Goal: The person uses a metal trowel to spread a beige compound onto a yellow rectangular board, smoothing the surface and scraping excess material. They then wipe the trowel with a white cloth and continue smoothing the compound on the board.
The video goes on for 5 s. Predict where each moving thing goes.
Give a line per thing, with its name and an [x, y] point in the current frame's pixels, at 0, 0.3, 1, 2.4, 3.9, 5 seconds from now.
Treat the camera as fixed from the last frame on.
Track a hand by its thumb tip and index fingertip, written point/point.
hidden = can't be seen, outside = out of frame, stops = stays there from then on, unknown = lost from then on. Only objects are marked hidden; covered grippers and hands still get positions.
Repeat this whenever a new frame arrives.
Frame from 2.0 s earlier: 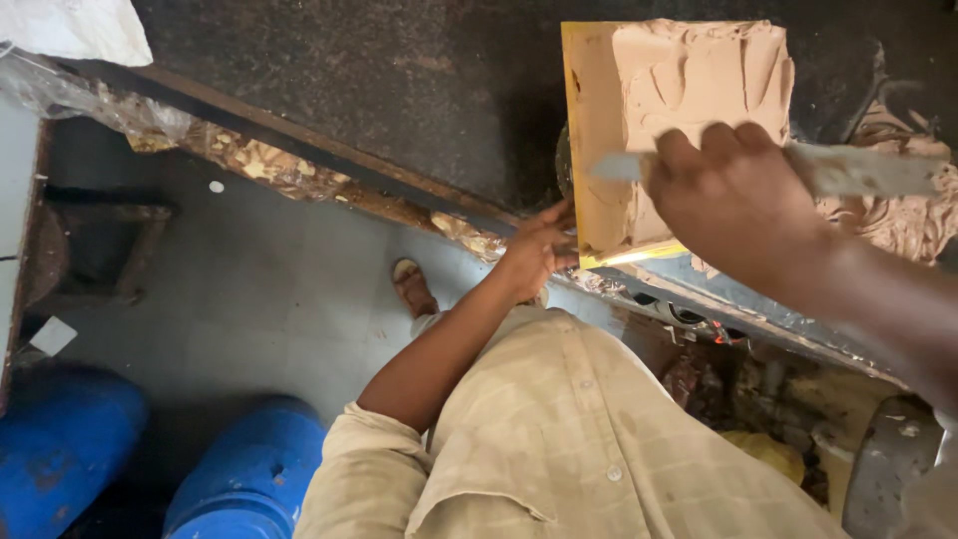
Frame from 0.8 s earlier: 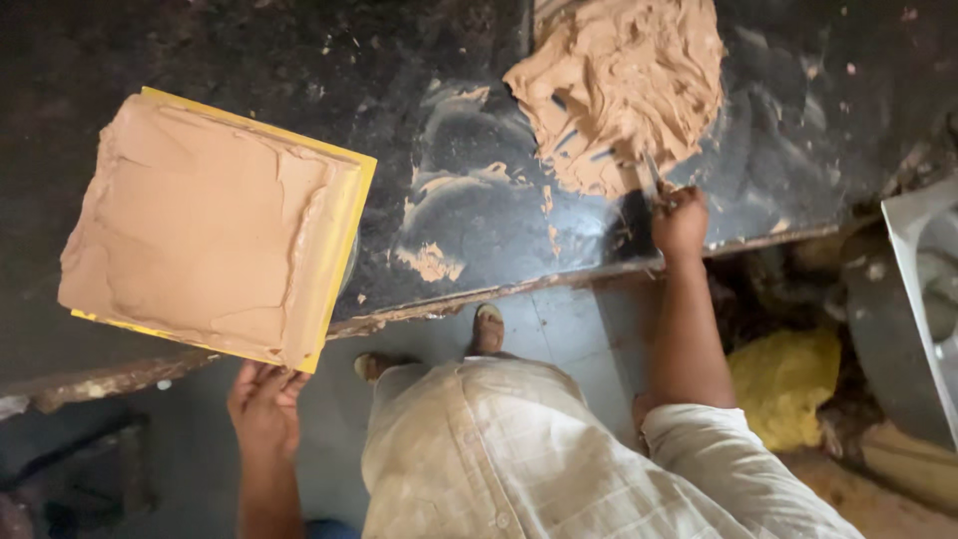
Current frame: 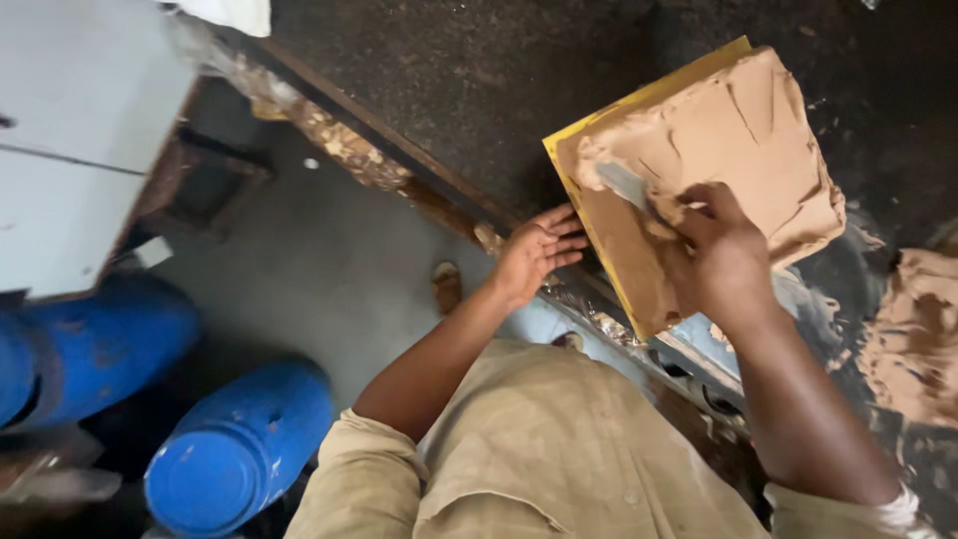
long metal palette knife: [681, 222] [792, 183] [727, 155] [742, 227] [733, 211] [725, 188]
left hand: [551, 233]/[575, 210] [553, 230]/[581, 213] [559, 230]/[586, 211] [531, 233]/[568, 212] [527, 219]/[556, 208] [538, 226]/[572, 214]
right hand: [674, 242]/[680, 216] [774, 194]/[781, 198] [680, 200]/[658, 190] [668, 243]/[659, 227] [679, 225]/[684, 221] [684, 192]/[690, 189]

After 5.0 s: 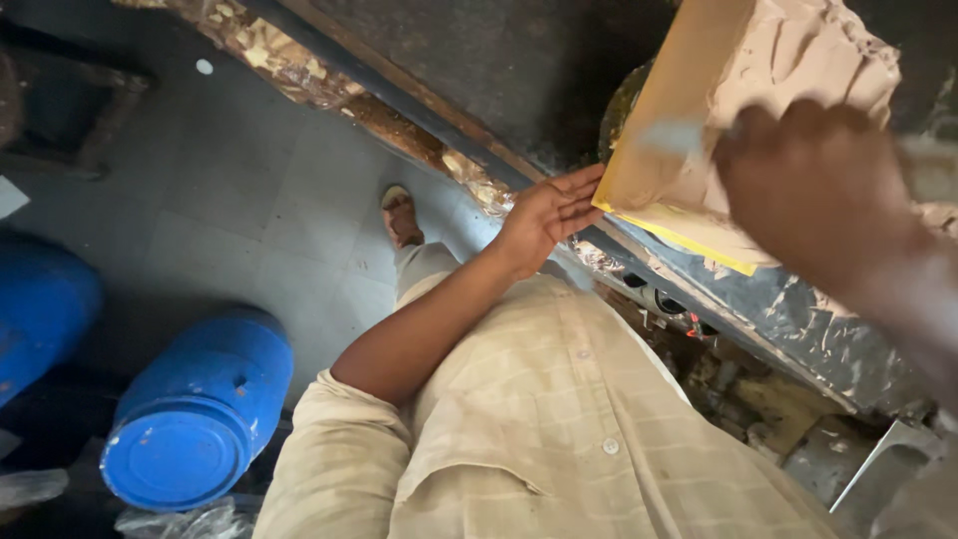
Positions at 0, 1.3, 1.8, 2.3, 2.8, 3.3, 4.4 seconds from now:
square frosted cake on yellow board: [748, 120] [680, 85] [682, 35] [655, 47] [757, 54] [776, 56] [775, 72]
long metal palette knife: [808, 153] [886, 264] [852, 241] [861, 204] [894, 159] [847, 103] outside
left hand: [566, 191]/[599, 169] [568, 160]/[589, 150] [599, 173]/[606, 157] [549, 187]/[558, 163] [616, 164]/[644, 162] [642, 163]/[670, 167] [654, 196]/[664, 184]
right hand: [756, 159]/[762, 154] [865, 273]/[877, 257] [846, 240]/[851, 231] [863, 197]/[853, 182] [858, 190]/[831, 171] [816, 147]/[801, 128] outside

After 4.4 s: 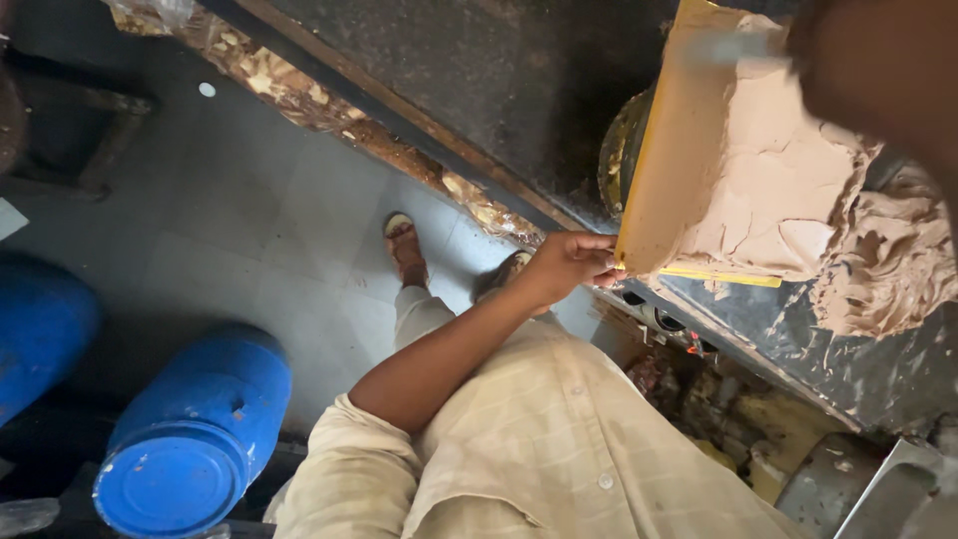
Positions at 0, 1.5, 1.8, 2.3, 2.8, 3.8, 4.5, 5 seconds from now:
square frosted cake on yellow board: [744, 153] [756, 167] [748, 166] [729, 168] [713, 184] [719, 173] [726, 188] [740, 196]
long metal palette knife: [831, 48] [794, 223] [791, 221] [812, 260] [808, 153] [794, 269] [802, 110] [788, 83]
left hand: [613, 263]/[625, 250] [595, 225]/[611, 210] [582, 212]/[601, 190] [562, 181]/[576, 146] [565, 195]/[599, 192] [572, 194]/[594, 189] [597, 221]/[607, 210] [593, 215]/[612, 211]
right hand: [798, 87]/[793, 75] [758, 241]/[749, 221] [751, 250]/[749, 235] [762, 291]/[744, 270] [749, 191]/[755, 178] [763, 300]/[754, 280] [770, 146]/[780, 135] [783, 115]/[790, 109]

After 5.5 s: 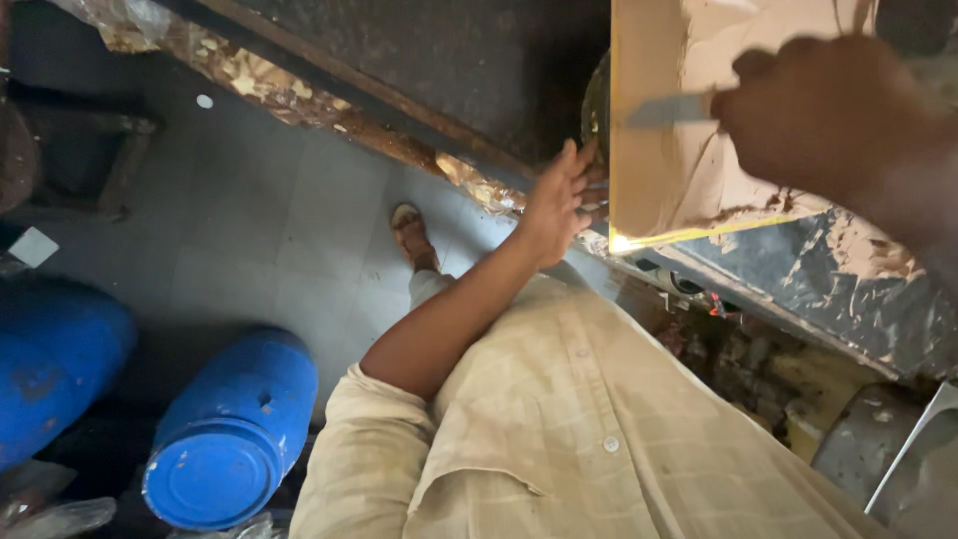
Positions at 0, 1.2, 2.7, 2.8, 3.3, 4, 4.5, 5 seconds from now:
square frosted cake on yellow board: [733, 108] [759, 103] [733, 105] [737, 104] [740, 148] [776, 151] [763, 102] [724, 123]
long metal palette knife: [793, 102] outside [781, 185] [781, 179] [843, 249] [851, 298] [825, 261] [921, 229]
left hand: [568, 146]/[601, 142] [589, 142]/[623, 145] [522, 158]/[588, 176] [518, 154]/[587, 169] [510, 148]/[567, 141] [646, 213]/[661, 207] [679, 240]/[669, 209] [629, 232]/[649, 194]
right hand: [751, 132]/[749, 120] outside [726, 223]/[723, 211] [729, 220]/[724, 208] [804, 275]/[800, 268] [834, 288]/[845, 296] [828, 270]/[830, 269] [913, 237]/[914, 226]

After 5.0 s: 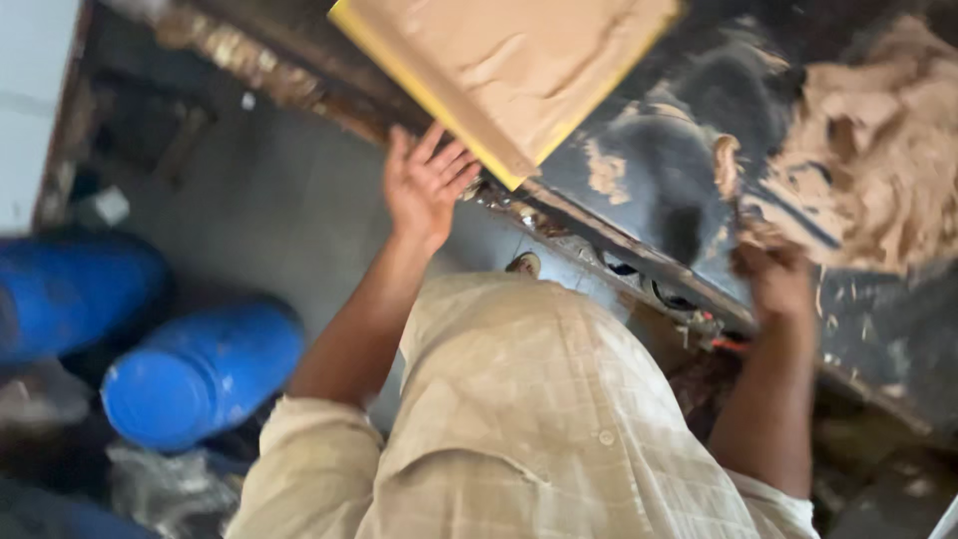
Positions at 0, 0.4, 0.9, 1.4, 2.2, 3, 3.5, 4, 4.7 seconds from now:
square frosted cake on yellow board: [506, 45] [549, 14] outside outside [588, 4] [575, 35] [584, 28] [596, 37] [601, 39]
long metal palette knife: [751, 232] [607, 87] outside [604, 38] [579, 19] outside [635, 44] outside outside
left hand: [389, 138]/[448, 124] [407, 98]/[482, 109] [446, 74]/[513, 99] [436, 78]/[506, 102] [417, 79]/[489, 87] [416, 68]/[472, 66] [427, 49]/[497, 45] [450, 79]/[512, 77] [448, 75]/[516, 74]
right hand: [743, 239]/[745, 228] [559, 123]/[558, 115] outside [563, 79]/[569, 74] [563, 67]/[561, 60] outside [605, 83]/[601, 73] outside outside

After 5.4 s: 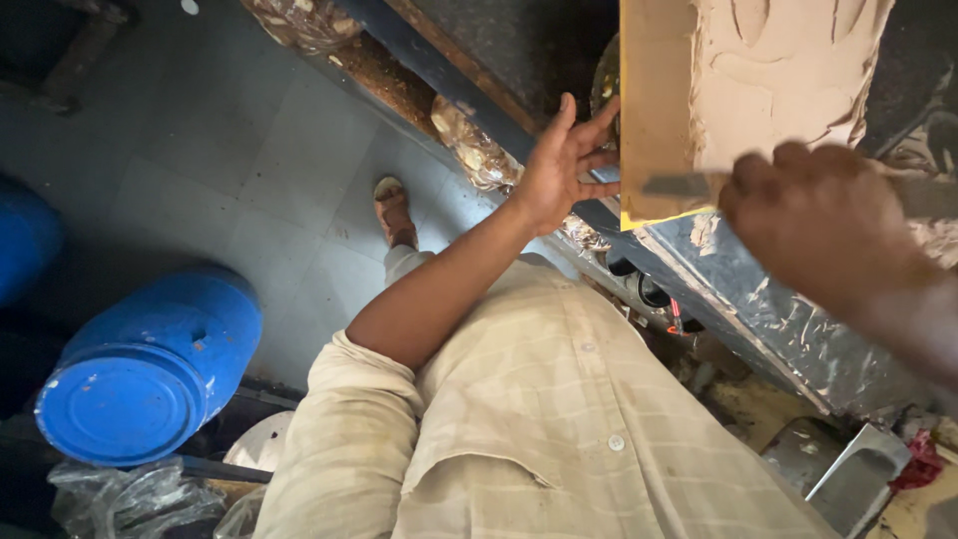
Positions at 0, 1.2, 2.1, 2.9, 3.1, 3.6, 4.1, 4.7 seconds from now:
square frosted cake on yellow board: [744, 90] [739, 70] [744, 86] [739, 72] [715, 93] [667, 99] [725, 78] [745, 60]
long metal palette knife: [808, 192] outside [810, 174] [798, 144] [843, 214] [784, 328] [944, 254] [789, 62]
left hand: [563, 101]/[619, 101] [565, 98]/[630, 101] [553, 91]/[620, 92] [515, 89]/[587, 104] [485, 73]/[557, 86] [485, 129]/[557, 150] [522, 66]/[599, 98] [517, 60]/[604, 92]
right hand: [766, 205]/[758, 195] outside [748, 196]/[749, 184] [754, 186]/[747, 172] [792, 238]/[792, 236] [798, 305]/[813, 310] [905, 273]/[931, 242] [718, 100]/[713, 95]

